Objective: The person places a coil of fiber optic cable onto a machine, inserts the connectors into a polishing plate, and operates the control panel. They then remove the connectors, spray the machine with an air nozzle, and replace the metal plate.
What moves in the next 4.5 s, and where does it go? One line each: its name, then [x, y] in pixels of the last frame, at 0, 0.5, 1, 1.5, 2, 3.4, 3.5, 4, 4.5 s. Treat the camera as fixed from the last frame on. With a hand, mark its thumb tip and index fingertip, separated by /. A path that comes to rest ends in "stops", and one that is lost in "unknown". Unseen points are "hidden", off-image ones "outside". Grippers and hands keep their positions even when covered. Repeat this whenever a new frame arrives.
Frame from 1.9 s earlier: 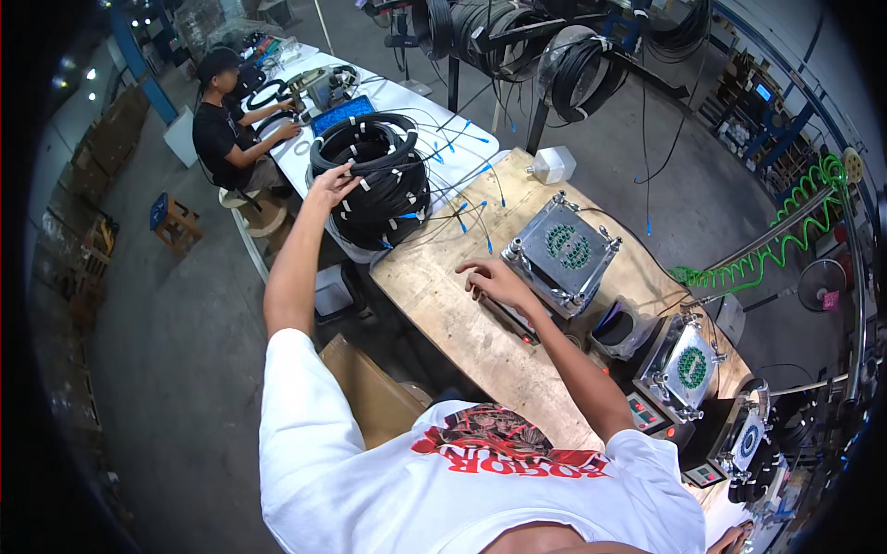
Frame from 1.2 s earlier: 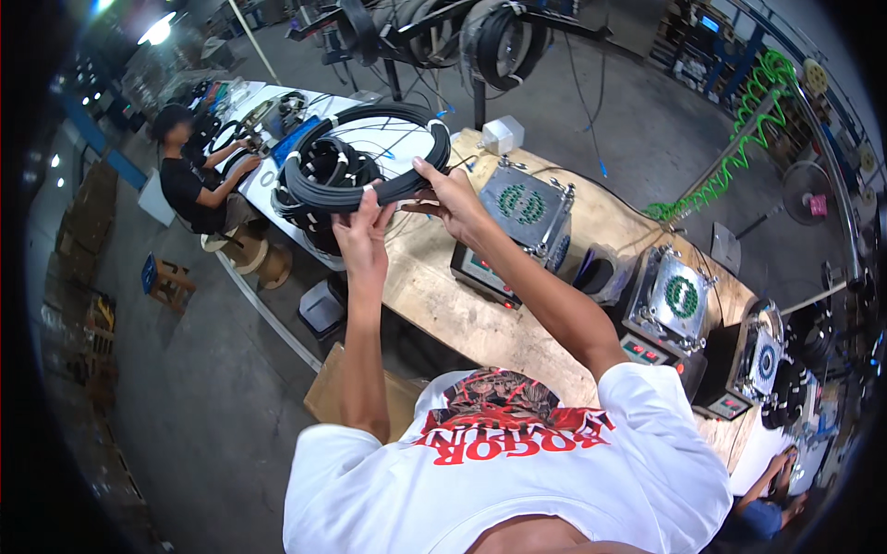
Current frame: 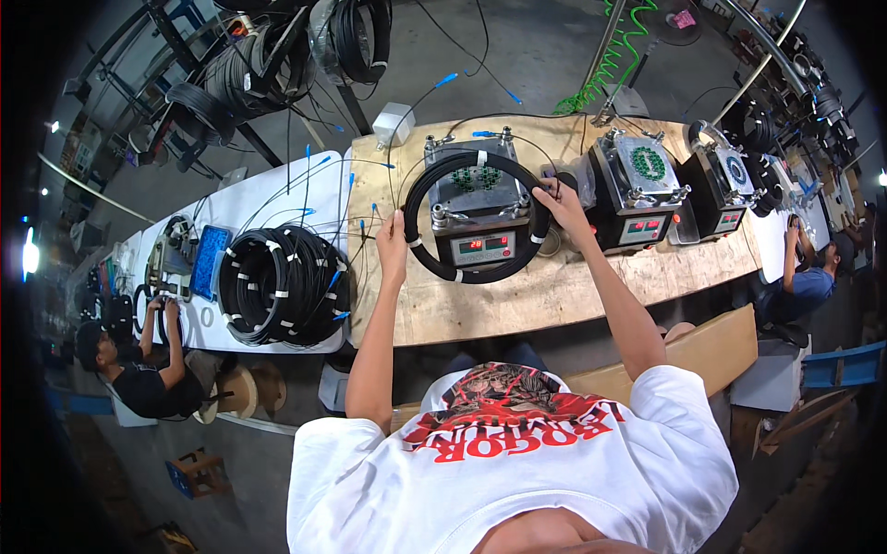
blue fiber connector: [448, 79] [443, 121] [421, 120] [428, 92] [450, 103] [430, 98] [404, 98] [444, 158] [494, 186]
blue fiber connector: [482, 134] [471, 152] [465, 137] [497, 94] [499, 95] [463, 124] [470, 105] [541, 157] [521, 197]
left hand: [399, 213]/[411, 223] [408, 210]/[406, 202] [393, 208]/[397, 201] [385, 199]/[393, 201] [396, 208]/[404, 202] [395, 151]/[392, 137] [401, 143]/[397, 128] [458, 168]/[451, 152] [498, 210]/[499, 199]
right hand: [537, 190]/[535, 188] [551, 185]/[546, 190] [545, 183]/[544, 184] [561, 164]/[556, 163] [554, 185]/[554, 185] [529, 138]/[527, 123] [526, 132]/[523, 118] [515, 158]/[513, 142] [519, 207]/[510, 193]

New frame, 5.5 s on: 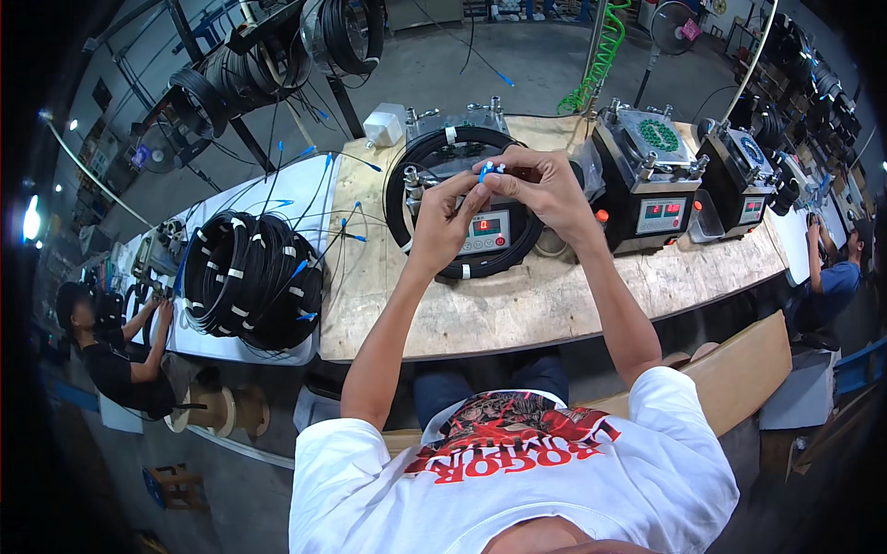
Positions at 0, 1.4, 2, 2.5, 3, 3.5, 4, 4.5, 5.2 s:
blue fiber connector: [484, 172] [467, 198] [479, 207] [473, 205] [478, 203] [460, 199] [447, 210] [446, 212] [470, 217]
blue fiber connector: [496, 170] [478, 203] [487, 210] [484, 213] [488, 212] [470, 205] [456, 215] [454, 218] [480, 223]
left hand: [488, 187]/[494, 188] [469, 209]/[471, 218] [477, 218]/[471, 220] [470, 219]/[473, 226] [475, 219]/[474, 225] [464, 209]/[474, 211] [452, 219]/[455, 222] [453, 219]/[454, 223] [476, 224]/[485, 219]
right hand: [490, 180]/[478, 169] [503, 179]/[497, 168] [503, 196]/[489, 184] [508, 188]/[497, 170] [497, 196]/[489, 182] [532, 185]/[527, 175] [691, 232]/[689, 234] [704, 225]/[705, 225] [653, 184]/[649, 168]

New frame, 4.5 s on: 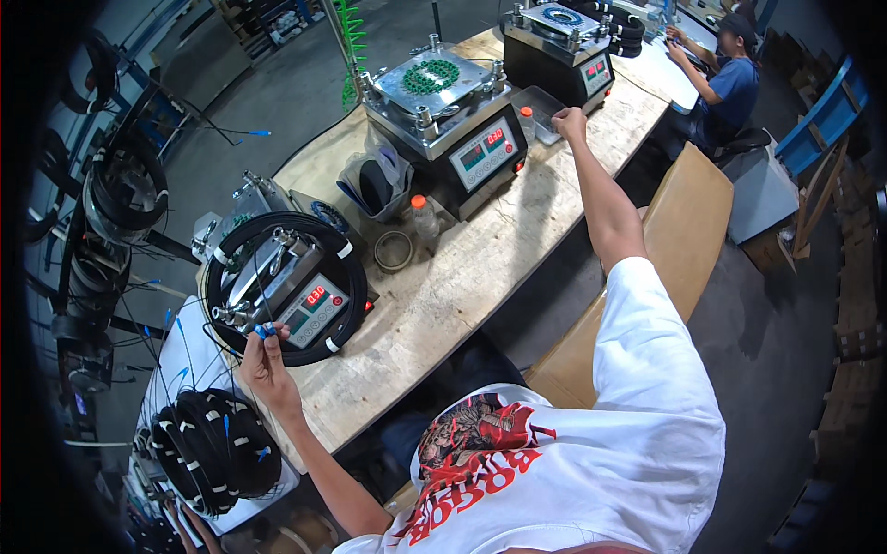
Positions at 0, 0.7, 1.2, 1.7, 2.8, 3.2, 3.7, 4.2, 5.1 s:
blue fiber connector: [270, 330] [280, 332] [271, 346] [266, 355] [242, 226] [245, 331] [255, 335] [258, 324] [251, 315]
right hand: [552, 118]/[554, 116] [432, 147]/[419, 131] [281, 361]/[258, 343] [280, 363]/[259, 348] [242, 245]/[245, 232] [257, 334]/[238, 320] [266, 337]/[247, 325] [264, 335]/[258, 316] [253, 331]/[257, 313]

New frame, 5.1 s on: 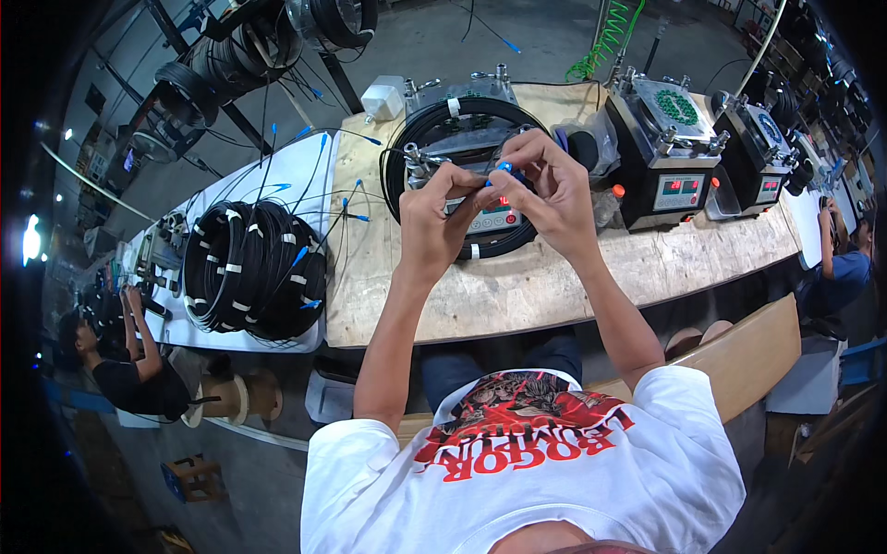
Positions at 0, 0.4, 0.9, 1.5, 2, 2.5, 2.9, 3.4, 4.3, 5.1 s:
blue fiber connector: [492, 180] [499, 178] [471, 146] [440, 90] [415, 69] [436, 86] [440, 86] [448, 88] stops
blue fiber connector: [504, 168] [515, 176] [484, 149] [478, 84] [470, 78] [446, 82] [455, 83] [471, 87] stops
left hand: [491, 192]/[479, 185] [494, 193]/[482, 184] [473, 160]/[464, 157] [439, 101]/[435, 96] [412, 71]/[414, 64] [427, 84]/[428, 80] [431, 85]/[433, 79] [439, 93]/[440, 86] [436, 84]/[436, 87] [449, 102]/[444, 91]
right hand: [497, 181]/[508, 170] [499, 189]/[503, 171] [480, 175]/[480, 144] [479, 103]/[477, 87] [483, 78]/[475, 71] [472, 89]/[466, 85] [477, 94]/[473, 86] [480, 99]/[479, 93] [464, 62]/[471, 71] [475, 97]/[475, 95]

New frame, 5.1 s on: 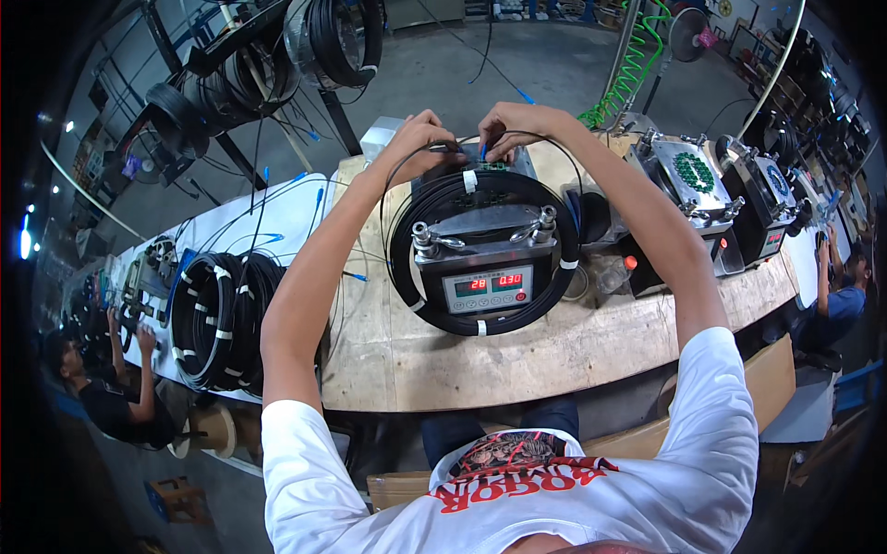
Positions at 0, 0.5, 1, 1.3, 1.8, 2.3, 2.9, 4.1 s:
left hand: [461, 162]/[456, 147] [461, 166]/[449, 158] [465, 167]/[452, 158] [467, 165]/[455, 159] [460, 166]/[463, 151] [442, 133]/[444, 130] [403, 133]/[406, 131] [378, 173]/[378, 159]
right hand: [490, 158]/[489, 154] [488, 138]/[511, 136] [525, 123]/[523, 127] [529, 120]/[524, 114] [524, 118]/[524, 110] [559, 193]/[551, 183] [545, 226]/[538, 209] [552, 240]/[547, 212]

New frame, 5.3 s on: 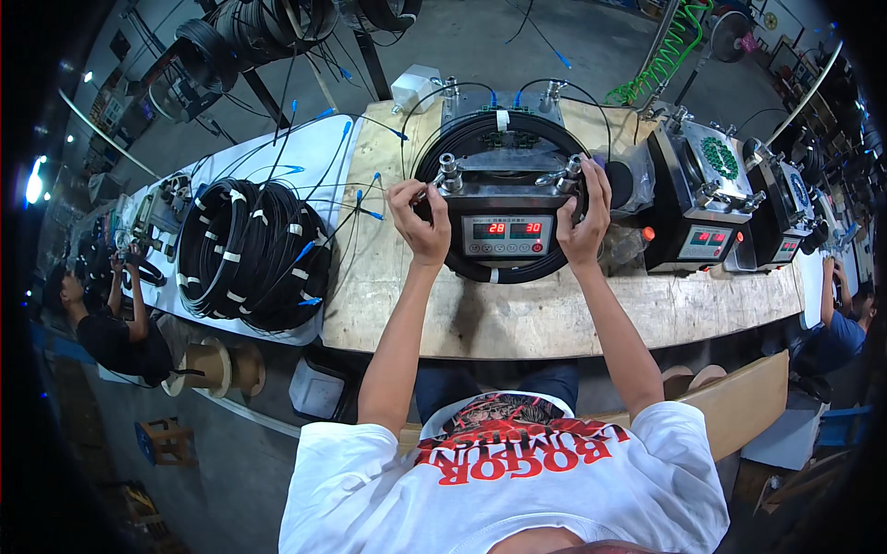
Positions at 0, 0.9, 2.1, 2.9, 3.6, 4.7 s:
right hand: [577, 201]/[589, 163] [555, 204]/[560, 167] [602, 175]/[598, 172] [574, 195]/[593, 175] [531, 241]/[542, 187] [591, 181]/[594, 182]

